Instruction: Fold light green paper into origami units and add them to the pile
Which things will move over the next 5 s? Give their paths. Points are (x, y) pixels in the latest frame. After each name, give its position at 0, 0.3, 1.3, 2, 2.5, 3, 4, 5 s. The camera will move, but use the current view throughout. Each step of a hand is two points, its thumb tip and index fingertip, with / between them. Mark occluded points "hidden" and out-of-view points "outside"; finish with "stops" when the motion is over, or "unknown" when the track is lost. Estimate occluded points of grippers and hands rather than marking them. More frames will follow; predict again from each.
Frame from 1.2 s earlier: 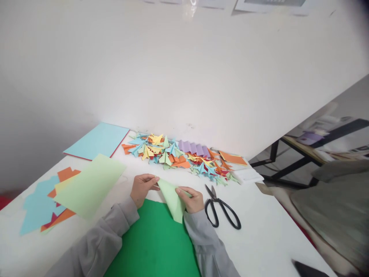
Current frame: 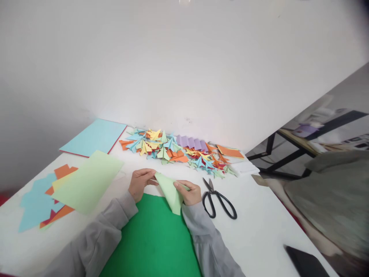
left hand: (156, 172)/(158, 173) (154, 170)/(157, 173) (161, 177)/(161, 182) (161, 177)/(160, 183) (159, 173)/(161, 181) (156, 170)/(160, 177) (163, 174)/(168, 183) (164, 177)/(173, 189)

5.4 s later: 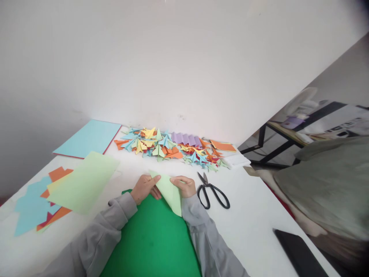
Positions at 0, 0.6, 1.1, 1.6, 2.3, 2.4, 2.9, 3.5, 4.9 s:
left hand: (161, 176)/(162, 190) (165, 181)/(169, 182) (166, 183)/(171, 187) (167, 186)/(172, 190) (168, 187)/(173, 192) (167, 187)/(172, 192) (167, 186)/(172, 192) (168, 186)/(173, 194) (172, 199)/(169, 208)

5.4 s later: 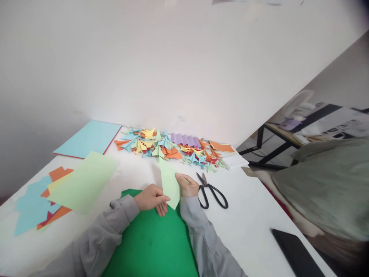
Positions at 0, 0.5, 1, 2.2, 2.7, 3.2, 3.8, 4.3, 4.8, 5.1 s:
folded light green paper: (170, 183) (167, 182) (162, 171) (155, 178) (156, 178) (155, 178) (166, 165) (168, 168) stops
left hand: (173, 199)/(165, 208) (164, 183)/(166, 186) (159, 176)/(155, 184) (140, 162)/(141, 168) (142, 163)/(140, 167) (135, 159)/(138, 164) (153, 172)/(151, 175) (164, 187)/(166, 188) (163, 188)/(163, 190) (164, 189)/(163, 191)
right hand: (176, 174)/(177, 174) (175, 176)/(173, 174) (157, 183)/(159, 188) (149, 189)/(153, 196) (149, 191)/(153, 197) (149, 191)/(154, 199) (180, 173)/(175, 178) (163, 181)/(167, 187) (178, 173)/(181, 181) (181, 172)/(182, 181)

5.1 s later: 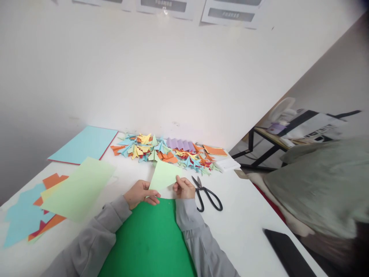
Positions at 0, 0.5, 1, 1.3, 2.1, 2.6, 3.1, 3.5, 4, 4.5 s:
folded light green paper: (164, 174) (167, 173) (166, 173) (166, 176) (161, 181) stops
left hand: (160, 193)/(159, 195) (161, 190)/(155, 201) (161, 190)/(156, 203) (158, 185)/(159, 190) (154, 181)/(157, 183) stops
right hand: (176, 176)/(178, 184) (180, 175)/(181, 184) (173, 177)/(173, 186) (164, 182)/(165, 190) (161, 185)/(162, 189) (161, 185)/(162, 187) (161, 185)/(161, 188) (164, 182)/(164, 188) (169, 179)/(168, 190) (169, 180)/(172, 192)

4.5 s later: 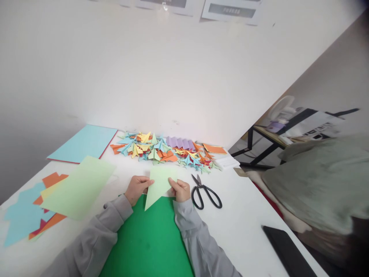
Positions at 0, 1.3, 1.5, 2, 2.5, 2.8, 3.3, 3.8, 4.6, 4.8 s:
left hand: (155, 182)/(156, 183) (153, 179)/(153, 181) (154, 180)/(153, 183) (154, 181)/(154, 183) (154, 180)/(153, 183) (154, 181)/(154, 183) (154, 180)/(154, 182) (154, 180)/(154, 182) (163, 191)/(160, 181) (163, 193)/(159, 182)
right hand: (169, 178)/(172, 190) (174, 176)/(173, 193) (166, 179)/(167, 192) (170, 177)/(171, 191) (167, 178)/(170, 193) (167, 178)/(172, 193) (162, 181)/(167, 197) (160, 184)/(166, 197) (161, 182)/(163, 196) (161, 182)/(163, 197)

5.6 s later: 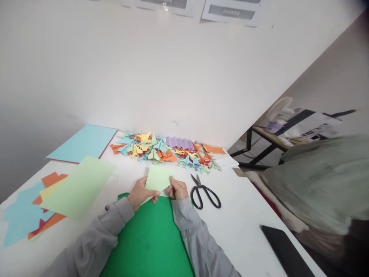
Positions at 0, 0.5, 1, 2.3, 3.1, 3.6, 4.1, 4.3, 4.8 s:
folded light green paper: (159, 178) (163, 175) (160, 173) (153, 175) (156, 179) (159, 177) (166, 174) (163, 175) (155, 178)
left hand: (162, 193)/(158, 184) (159, 190)/(158, 183) (159, 186)/(155, 177) (145, 179)/(148, 182) (152, 187)/(155, 186) (145, 180)/(148, 179) (137, 173)/(140, 171) (149, 177)/(151, 176) (149, 175)/(151, 176)
right hand: (170, 176)/(168, 190) (182, 172)/(176, 183) (164, 185)/(161, 181) (178, 179)/(176, 181) (159, 186)/(156, 186) (167, 184)/(163, 183) (172, 180)/(169, 180) (166, 181)/(163, 182) (152, 193)/(151, 191)

